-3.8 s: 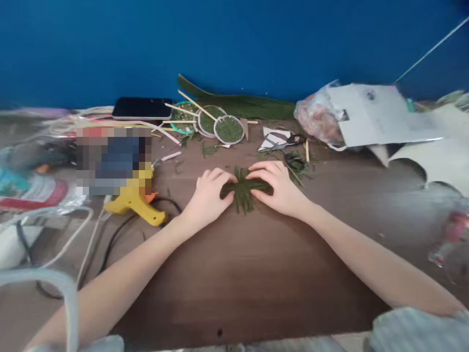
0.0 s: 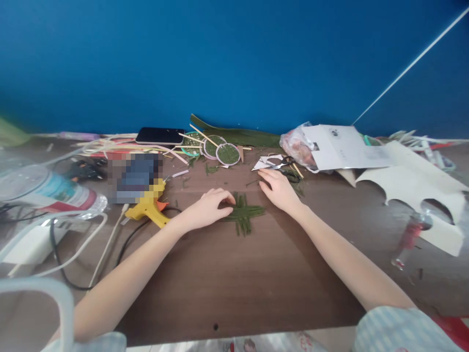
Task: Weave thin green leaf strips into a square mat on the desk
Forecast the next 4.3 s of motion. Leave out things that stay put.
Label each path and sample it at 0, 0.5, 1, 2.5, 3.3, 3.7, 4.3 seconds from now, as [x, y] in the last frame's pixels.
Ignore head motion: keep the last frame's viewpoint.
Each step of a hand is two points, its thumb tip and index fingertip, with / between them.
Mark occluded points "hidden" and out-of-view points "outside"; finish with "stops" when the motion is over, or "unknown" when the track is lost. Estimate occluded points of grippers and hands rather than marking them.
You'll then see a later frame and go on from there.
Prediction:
long green leaf: [240, 139] [240, 139] [231, 137] [234, 134] [296, 41] [210, 129] [186, 145]
left hand: [230, 209]/[232, 207] [237, 189]/[238, 189] [233, 192]/[235, 190] [224, 176]/[229, 177] [223, 172]/[228, 173] [216, 139]/[219, 139] [199, 141]/[195, 140]
right hand: [261, 182]/[255, 173] [260, 146]/[252, 141] [248, 139]/[249, 139] [227, 136]/[225, 137] [285, 44]/[303, 11] [245, 129]/[244, 116] [285, 172]/[283, 172]

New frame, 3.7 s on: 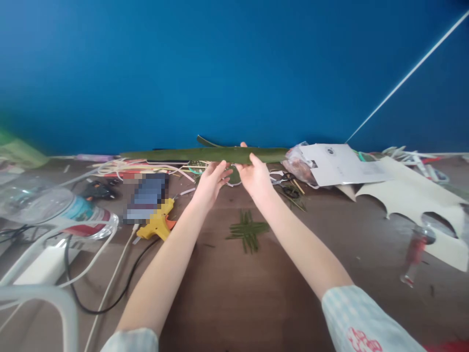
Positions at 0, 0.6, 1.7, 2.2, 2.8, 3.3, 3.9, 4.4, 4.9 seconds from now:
long green leaf: [220, 154] [198, 168] [187, 165] [192, 162] [199, 165] stops
black-handled scissors: [281, 178] [281, 178] [280, 173] [249, 192] [231, 182] [236, 181] stops
left hand: [225, 162]/[226, 161] [209, 164]/[206, 162] [197, 162]/[195, 162] [200, 158]/[197, 161] [210, 162]/[207, 163] stops
right hand: [250, 152]/[249, 140] [289, 190]/[287, 189] [293, 182]/[285, 174] [246, 206]/[245, 198] [223, 193]/[225, 188] [229, 193]/[230, 186] stops

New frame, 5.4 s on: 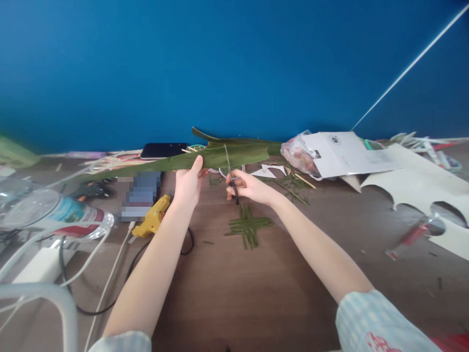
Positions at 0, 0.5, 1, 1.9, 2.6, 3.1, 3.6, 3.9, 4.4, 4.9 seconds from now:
long green leaf: [193, 160] [194, 162] [181, 162] [200, 161] [191, 155] [207, 161] [213, 164] [213, 163] [220, 157] [220, 158]
black-handled scissors: [231, 176] [231, 176] [239, 167] [266, 151] [245, 171] [234, 177] [233, 177] [233, 175] [241, 169] [242, 168]
left hand: [201, 157]/[200, 157] [204, 158]/[202, 157] [200, 156]/[200, 156] [208, 161]/[205, 167] [192, 156]/[193, 160] [210, 161]/[211, 167] [219, 164]/[218, 171] [218, 164]/[219, 171] [205, 161]/[204, 168] [205, 160]/[203, 167]
right hand: [226, 191]/[229, 184] [227, 189]/[229, 183] [234, 180]/[236, 176] [249, 161]/[260, 156] [238, 184]/[241, 177] [229, 191]/[233, 185] [226, 191]/[230, 184] [228, 190]/[230, 183] [237, 182]/[238, 179] [237, 178]/[239, 178]

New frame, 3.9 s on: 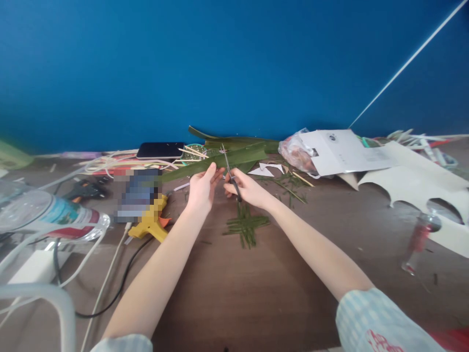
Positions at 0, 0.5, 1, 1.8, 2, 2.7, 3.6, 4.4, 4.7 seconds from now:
long green leaf: [210, 162] [217, 156] [216, 157] [216, 155] [204, 159] [192, 155] [229, 161] stops
black-handled scissors: [230, 174] [238, 168] [239, 167] [240, 167] [240, 167] [238, 173] [231, 175] stops
left hand: [215, 163]/[215, 170] [201, 160]/[200, 167] [201, 159]/[199, 167] [201, 160]/[199, 166] [200, 162]/[198, 167] [188, 160]/[187, 160] [216, 165]/[216, 170] stops
right hand: [224, 190]/[227, 182] [234, 182]/[235, 178] [234, 177]/[236, 177] [233, 174]/[238, 176] [233, 176]/[237, 176] [233, 181]/[234, 181] [225, 188]/[228, 185] stops

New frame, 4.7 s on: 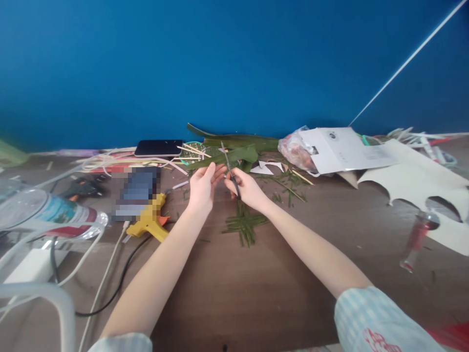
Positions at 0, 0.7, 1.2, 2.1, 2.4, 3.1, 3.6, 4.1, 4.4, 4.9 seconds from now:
long green leaf: [226, 159] [225, 169] [226, 170] [232, 177] [228, 172] [229, 176] [232, 180] stops
black-handled scissors: [230, 172] [265, 153] [272, 174] [280, 173] stops
left hand: [213, 164]/[213, 168] [217, 168]/[214, 171] [229, 181]/[226, 184] [234, 181]/[224, 189] [225, 176]/[217, 185] [225, 179]/[218, 188] [232, 184]/[224, 191] stops
right hand: [223, 183]/[229, 183] [258, 164]/[263, 160] [278, 169]/[279, 169] [237, 180]/[239, 184] [246, 180]/[243, 181] [267, 176]/[264, 179] [235, 183]/[236, 185] stops

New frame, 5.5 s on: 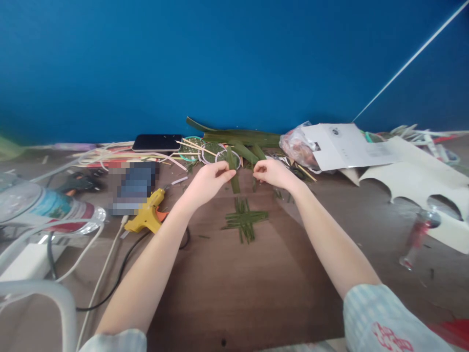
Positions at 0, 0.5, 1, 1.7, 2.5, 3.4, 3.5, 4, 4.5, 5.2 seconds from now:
long green leaf: [233, 171] [234, 177] [235, 179] [235, 176] [236, 183] stops
left hand: [234, 173]/[225, 182] [233, 179]/[230, 186] [235, 181]/[230, 189] [234, 175]/[230, 186] [233, 182]/[231, 191] [233, 181]/[234, 184] stops
right hand: [254, 176]/[255, 177] [246, 172]/[246, 175] [240, 181]/[241, 183] [256, 175]/[256, 177] [239, 182]/[240, 183] [241, 181]/[243, 183] [241, 180]/[243, 183] [253, 173]/[253, 174] [242, 175]/[244, 176] [242, 171]/[244, 174]

